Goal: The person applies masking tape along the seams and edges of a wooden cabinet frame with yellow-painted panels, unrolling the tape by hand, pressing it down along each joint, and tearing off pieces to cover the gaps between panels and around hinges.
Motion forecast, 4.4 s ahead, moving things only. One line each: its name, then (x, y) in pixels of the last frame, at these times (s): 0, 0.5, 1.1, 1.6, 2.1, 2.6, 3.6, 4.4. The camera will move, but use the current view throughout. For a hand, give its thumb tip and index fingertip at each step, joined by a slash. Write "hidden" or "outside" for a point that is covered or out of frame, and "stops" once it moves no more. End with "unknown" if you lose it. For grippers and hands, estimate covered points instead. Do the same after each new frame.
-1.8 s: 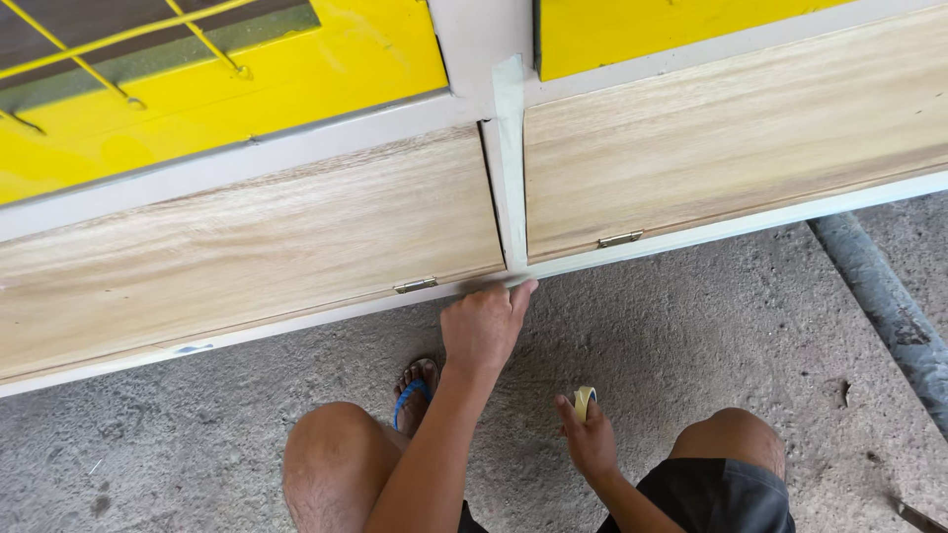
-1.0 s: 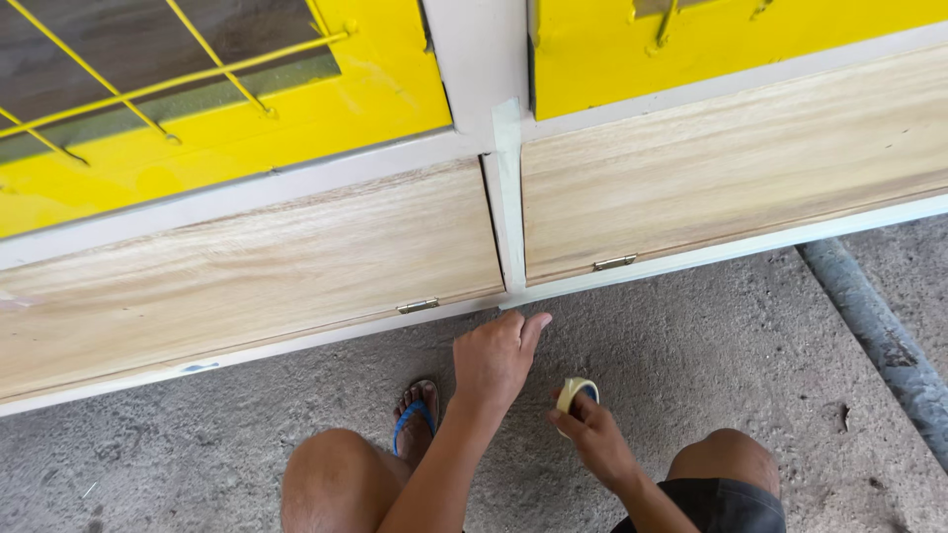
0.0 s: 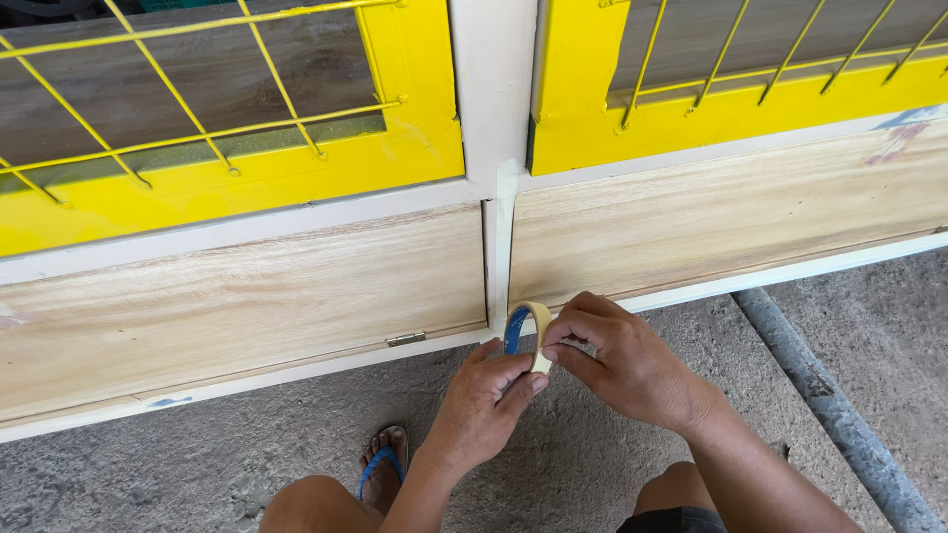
roll of masking tape: (527, 338) (520, 328) (521, 328) (520, 333) (519, 338) (500, 314) (500, 308) (504, 298)
left hand: (543, 378)/(543, 375) (537, 356)/(531, 371) (546, 370)/(550, 369) (544, 379)/(545, 374) (540, 389)/(545, 380) (524, 350)/(534, 355) (510, 329)/(528, 349) (508, 315)/(526, 333)
right hand: (549, 354)/(550, 344) (554, 319)/(546, 289) (564, 262)/(559, 234) (558, 268)/(553, 268) (534, 281)/(524, 274) (521, 220)/(533, 218) (515, 182)/(514, 171) (522, 200)/(546, 208)

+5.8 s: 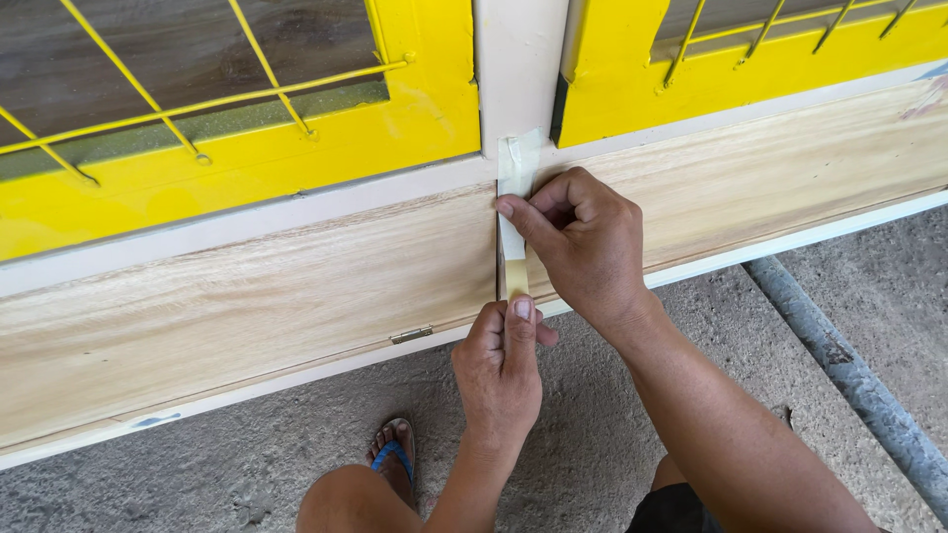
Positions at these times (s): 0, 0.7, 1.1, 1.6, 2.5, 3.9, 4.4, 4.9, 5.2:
left hand: (523, 304)/(539, 322) (548, 293)/(557, 326) (549, 295)/(555, 328) (532, 294)/(540, 322) (459, 232)/(525, 195) (493, 180)/(487, 177) (477, 196)/(478, 195) (472, 207)/(491, 197) (494, 262)/(498, 230)
right hand: (508, 207)/(537, 218) (560, 198)/(526, 180) (563, 172)/(580, 170) (527, 182)/(559, 193) (511, 298)/(541, 249) (501, 305)/(508, 238) (498, 310)/(505, 244) (499, 308)/(504, 241) (493, 303)/(499, 262)

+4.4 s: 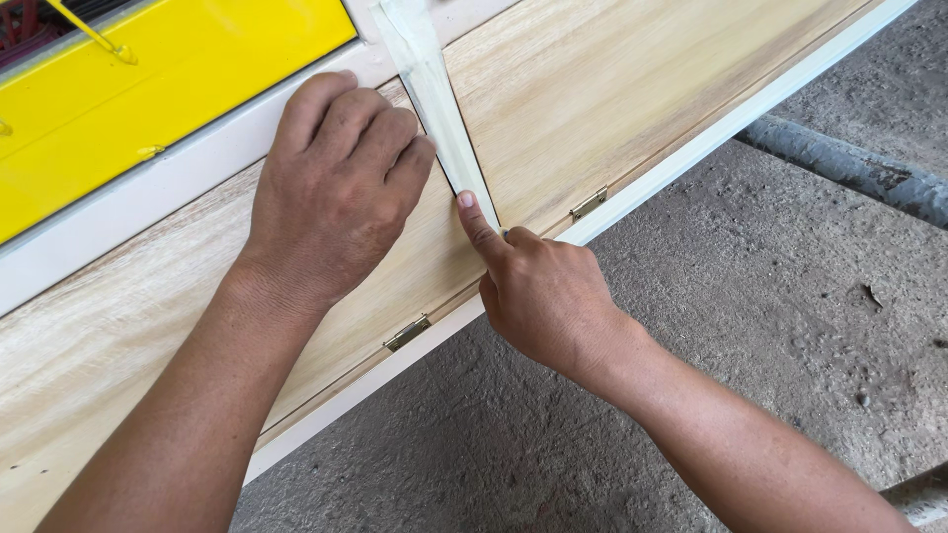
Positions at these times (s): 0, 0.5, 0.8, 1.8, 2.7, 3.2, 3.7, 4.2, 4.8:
roll of masking tape: (504, 237) (504, 235) hidden hidden (506, 265) (521, 269) (517, 268) (505, 272) hidden
left hand: (409, 141)/(410, 141) (404, 150)/(419, 130) (454, 205)/(448, 174) (418, 185)/(404, 151) (415, 224)/(466, 175) (414, 220)/(461, 171) (417, 205)/(456, 173) (463, 225)/(455, 209) (417, 160)/(390, 121)
right hand: (491, 273)/(469, 198) (491, 269)/(467, 195) (484, 269)/(474, 225) (481, 280)/(454, 202) (517, 293)/(504, 237) (509, 307)/(482, 240) (504, 303)/(481, 239) (497, 310)/(474, 241) (495, 309)/(472, 240)

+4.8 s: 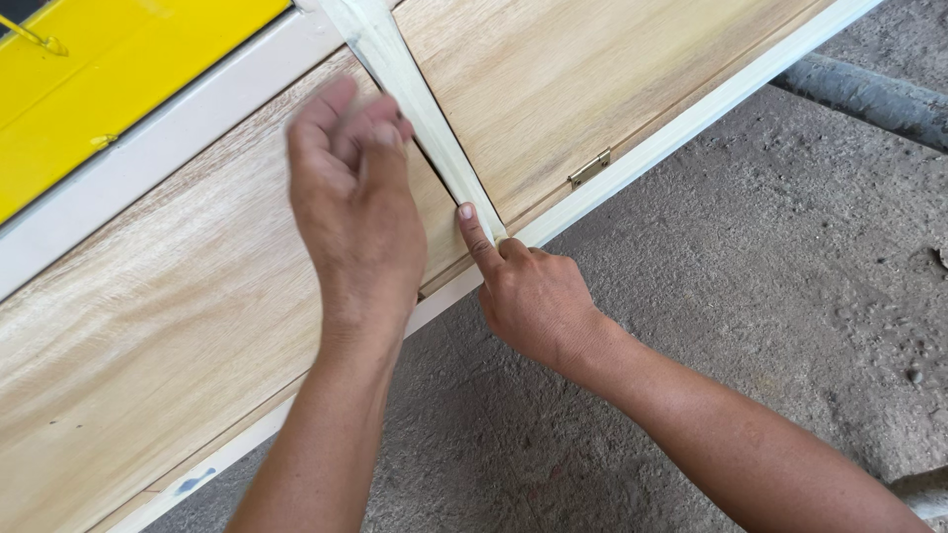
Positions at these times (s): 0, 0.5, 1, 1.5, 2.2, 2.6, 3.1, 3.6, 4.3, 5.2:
roll of masking tape: hidden hidden (531, 272) (529, 267) (530, 264) (531, 285) (537, 269) (534, 275) (519, 271) (520, 298)
left hand: (386, 132)/(361, 91) (456, 214)/(457, 195) (458, 209)/(436, 221) (456, 204)/(432, 221) (471, 208)/(449, 220) (481, 224)/(467, 232) (483, 226)/(470, 232) (485, 241)/(471, 248) (469, 298)/(487, 250) (483, 318)/(498, 270)
right hand: (494, 281)/(469, 211) (501, 277)/(474, 211) (521, 303)/(513, 249) (524, 293)/(501, 236) (524, 290)/(499, 239) (528, 289)/(515, 243) (528, 302)/(512, 252) (526, 305)/(517, 271) (518, 277)/(514, 302) (533, 278)/(509, 288)

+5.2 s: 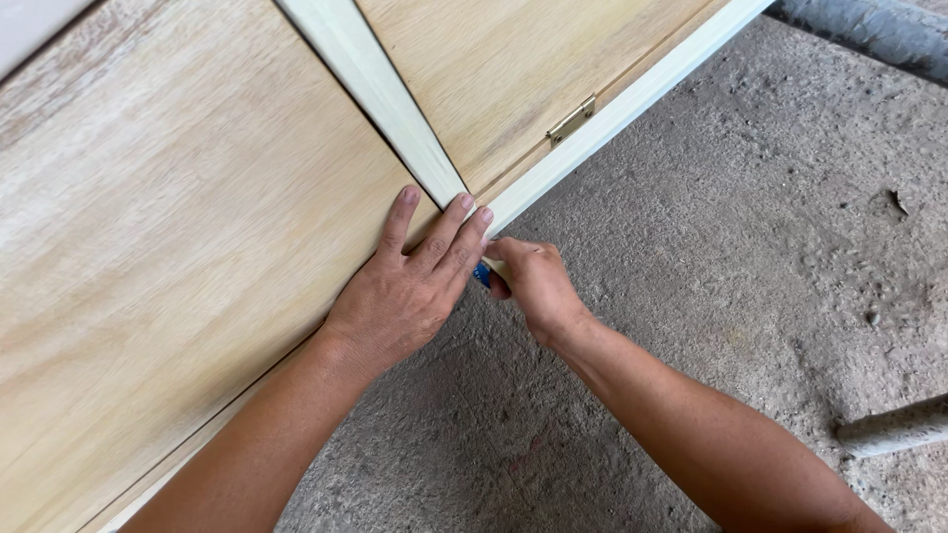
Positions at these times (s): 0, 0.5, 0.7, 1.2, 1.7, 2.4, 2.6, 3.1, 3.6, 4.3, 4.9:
roll of masking tape: (490, 272) (534, 387) (532, 374) hidden hidden hidden hidden hidden hidden (482, 374) (576, 479)
left hand: (451, 301)/(464, 245) (460, 297)/(490, 237) (449, 287)/(466, 207) (472, 287)/(461, 256) (472, 255)/(449, 230) (347, 77)/(246, 23) (297, 97)/outside (282, 72)/outside (466, 280)/(477, 212) (325, 166)/(254, 5) (440, 430)/(447, 382)
right hand: (503, 249)/(477, 261) (506, 354)/(513, 379) (507, 336)/(504, 361) (512, 337)/(513, 352) (520, 334)/(523, 355) (510, 338)/(512, 350) (512, 336)/(517, 346) (516, 333)/(520, 346) (527, 334)/(532, 341) (471, 373)/(479, 388) (556, 522)/(558, 492)

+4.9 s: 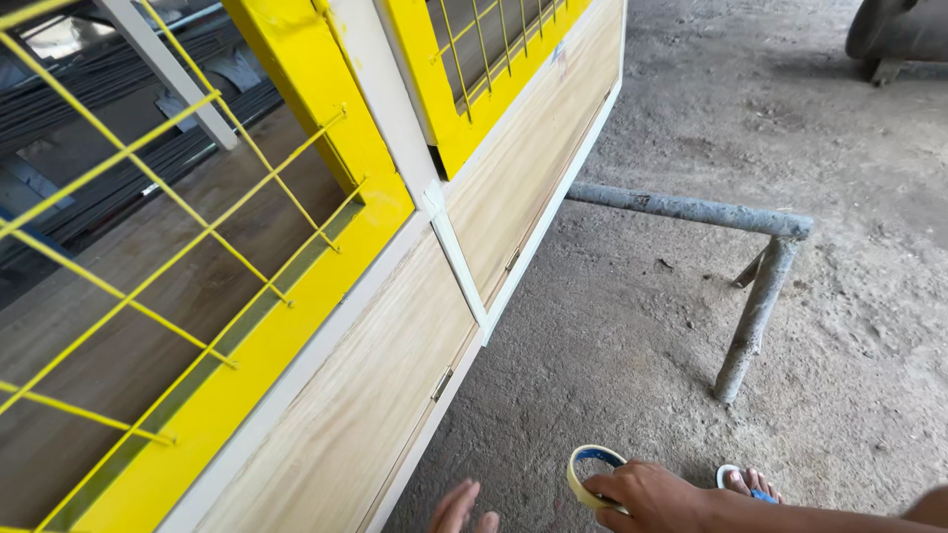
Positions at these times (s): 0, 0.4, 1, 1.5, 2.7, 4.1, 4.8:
roll of masking tape: (598, 477) (581, 498) (595, 504) (571, 500) outside outside outside
left hand: (495, 496)/(479, 468) (471, 352)/(434, 290) outside/(534, 521) (560, 520)/(539, 495) outside outside outside
right hand: (602, 511)/(593, 497) (577, 527)/(572, 520) outside/(602, 532) outside/(569, 504) outside outside outside

